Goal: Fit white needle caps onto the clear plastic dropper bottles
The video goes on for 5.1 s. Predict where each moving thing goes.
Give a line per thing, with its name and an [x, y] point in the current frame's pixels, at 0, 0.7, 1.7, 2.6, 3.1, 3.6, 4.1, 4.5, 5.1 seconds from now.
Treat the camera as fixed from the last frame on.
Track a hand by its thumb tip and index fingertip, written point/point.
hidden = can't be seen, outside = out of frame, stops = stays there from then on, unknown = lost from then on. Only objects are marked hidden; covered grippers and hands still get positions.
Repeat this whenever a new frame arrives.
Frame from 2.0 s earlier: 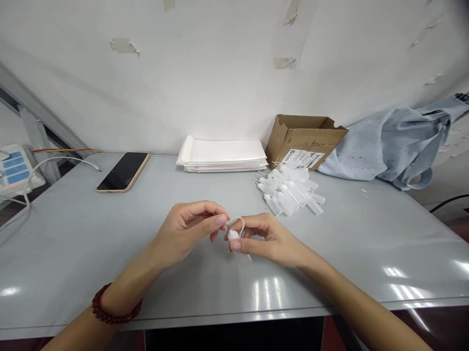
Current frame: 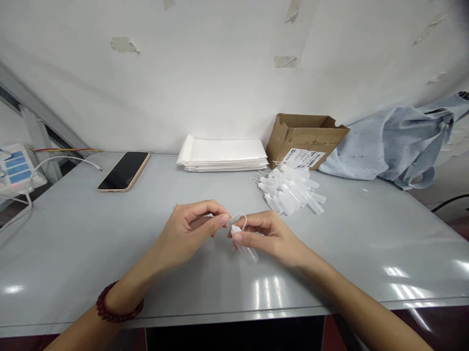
clear dropper bottle with white needle cap: [245, 243] [248, 239] [245, 243] [197, 210] [198, 210] [198, 210] [198, 210] hidden hidden
clear dropper bottle with white needle cap: [273, 203] [273, 203] [273, 203] [273, 203] [269, 198] [267, 195] [268, 188] [240, 203] [238, 209]
left hand: [227, 215]/[228, 227] [223, 209]/[231, 217] [229, 216]/[229, 227] [186, 191]/[186, 199] [186, 192]/[186, 195] [190, 192]/[191, 195] [202, 193]/[204, 192] [215, 193]/[218, 202] [218, 199]/[225, 210]
right hand: [234, 236]/[237, 249] [235, 230]/[237, 244] [229, 230]/[236, 244] [272, 187]/[268, 187] [268, 193]/[267, 188] [262, 194]/[262, 193] [262, 187]/[260, 184] [247, 203]/[241, 201] [245, 210]/[239, 208]

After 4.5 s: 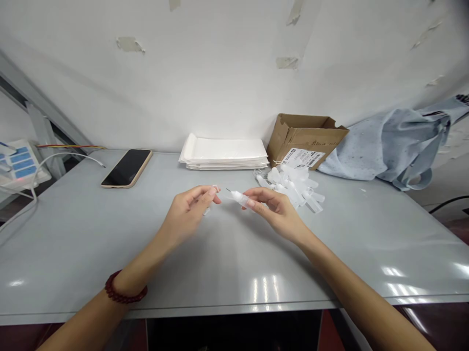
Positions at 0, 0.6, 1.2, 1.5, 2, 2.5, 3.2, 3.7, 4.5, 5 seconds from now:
clear dropper bottle with white needle cap: [241, 199] [239, 204] [238, 205] [239, 205] [238, 205] [240, 207] [240, 207] [245, 207] [244, 209] [243, 211]
left hand: [216, 189]/[219, 199] [220, 196]/[226, 206] [219, 196]/[225, 205] [218, 196]/[224, 205] [219, 196]/[225, 206] [221, 200]/[225, 211] [224, 203]/[228, 208] [225, 205]/[226, 210] [228, 207]/[228, 217] [227, 209]/[227, 219]
right hand: [248, 201]/[242, 198] [245, 207]/[240, 205] [244, 209]/[240, 206] [245, 208]/[240, 206] [244, 209]/[240, 206] [244, 209]/[239, 208] [243, 209]/[239, 208] [246, 204]/[241, 208] [246, 205]/[239, 210] [244, 207]/[238, 211]

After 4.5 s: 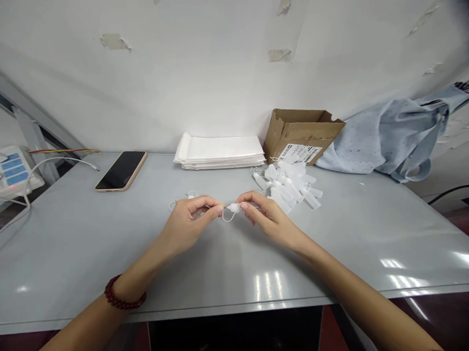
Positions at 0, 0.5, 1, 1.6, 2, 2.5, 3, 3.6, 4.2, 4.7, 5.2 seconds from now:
clear dropper bottle with white needle cap: [240, 209] [238, 210] [241, 205] [238, 206] [215, 199] [205, 199] [202, 196] stops
clear dropper bottle with white needle cap: hidden hidden hidden hidden hidden hidden [278, 190] [274, 188] [249, 215] [249, 217] [244, 221]
left hand: [224, 207]/[225, 216] [223, 209]/[223, 219] [218, 198]/[225, 208] [223, 203]/[222, 215] [203, 189]/[204, 196] [191, 186]/[193, 194] [212, 201]/[216, 192] [214, 204]/[214, 199] [218, 199]/[222, 193] [221, 203]/[220, 210] [223, 204]/[221, 217]
right hand: [241, 204]/[236, 209] [240, 206]/[234, 211] [244, 200]/[238, 205] [239, 205]/[234, 209] [266, 187]/[265, 182] [275, 189]/[279, 188] [274, 194]/[278, 192] [268, 188]/[267, 182] [244, 205]/[236, 208] [242, 208]/[235, 212] [238, 213]/[232, 216]

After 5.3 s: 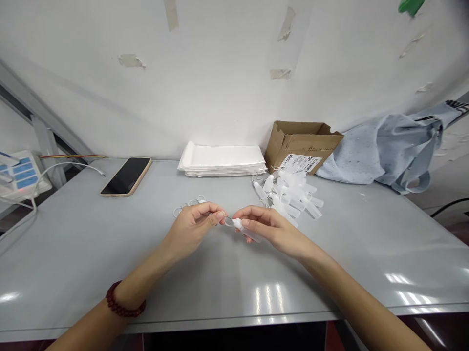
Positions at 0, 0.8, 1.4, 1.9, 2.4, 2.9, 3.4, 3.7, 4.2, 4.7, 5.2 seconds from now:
clear dropper bottle with white needle cap: [246, 229] [246, 229] [246, 231] [245, 231] [246, 227] [244, 230] [244, 231] [243, 231] [243, 227] [243, 229] [247, 216]
left hand: [226, 211]/[223, 224] [226, 213]/[223, 224] [227, 215]/[225, 226] [228, 217]/[227, 227] [226, 213]/[226, 222] [227, 217]/[226, 228] [229, 219]/[227, 228] [229, 219]/[228, 228] [227, 213]/[227, 223] [228, 217]/[226, 228] [229, 212]/[230, 215]
right hand: [240, 221]/[233, 224] [240, 222]/[234, 224] [241, 223]/[236, 222] [240, 223]/[235, 218] [242, 218]/[236, 217] [237, 223]/[235, 222] [236, 224]/[234, 222] [236, 224]/[234, 222] [237, 218]/[234, 218] [236, 223]/[233, 221] [239, 217]/[238, 210]

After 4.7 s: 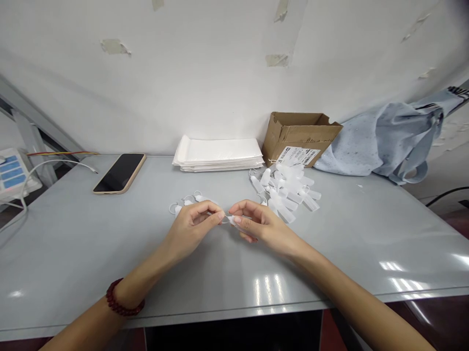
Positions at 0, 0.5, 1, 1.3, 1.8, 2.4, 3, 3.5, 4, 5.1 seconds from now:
clear dropper bottle with white needle cap: [240, 223] [244, 213] [234, 217] [224, 208] [228, 207] [213, 195] [205, 198] stops
clear dropper bottle with white needle cap: hidden hidden [266, 213] [266, 213] [266, 213] [266, 213] [264, 214] [255, 212] [249, 227] [245, 220]
left hand: [224, 212]/[223, 223] [225, 206]/[226, 209] [231, 212]/[226, 225] [218, 201]/[215, 213] [217, 204]/[228, 199] [207, 197]/[216, 189] [210, 204]/[218, 200] [217, 204]/[224, 190] [223, 203]/[228, 200] [226, 210]/[228, 210]
right hand: [232, 218]/[230, 216] [236, 212]/[234, 204] [232, 223]/[224, 208] [231, 222]/[223, 205] [229, 211]/[226, 202] [267, 185]/[268, 188] [260, 212]/[273, 218] [251, 206]/[269, 221] [244, 221]/[259, 238] [244, 216]/[250, 232]

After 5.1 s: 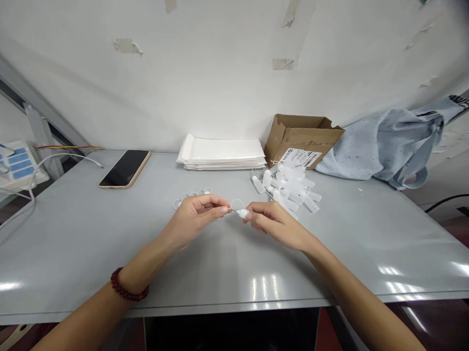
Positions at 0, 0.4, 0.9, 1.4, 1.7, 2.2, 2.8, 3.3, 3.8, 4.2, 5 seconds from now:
left hand: [228, 208]/[230, 208] [230, 208]/[230, 210] [230, 209]/[230, 210] [231, 212]/[229, 213] [232, 216]/[226, 217] [234, 219]/[226, 220] [233, 219]/[228, 222] [232, 211]/[232, 220] [234, 215]/[231, 224] [234, 215]/[232, 224] [230, 208]/[233, 217]
right hand: [245, 214]/[251, 229] [246, 215]/[251, 230] [245, 215]/[250, 229] [246, 216]/[250, 230] [245, 219]/[252, 233] [245, 222]/[255, 237] [244, 223]/[252, 236] [246, 216]/[250, 230] [245, 221]/[251, 232] [246, 223]/[253, 232] [244, 218]/[251, 228]

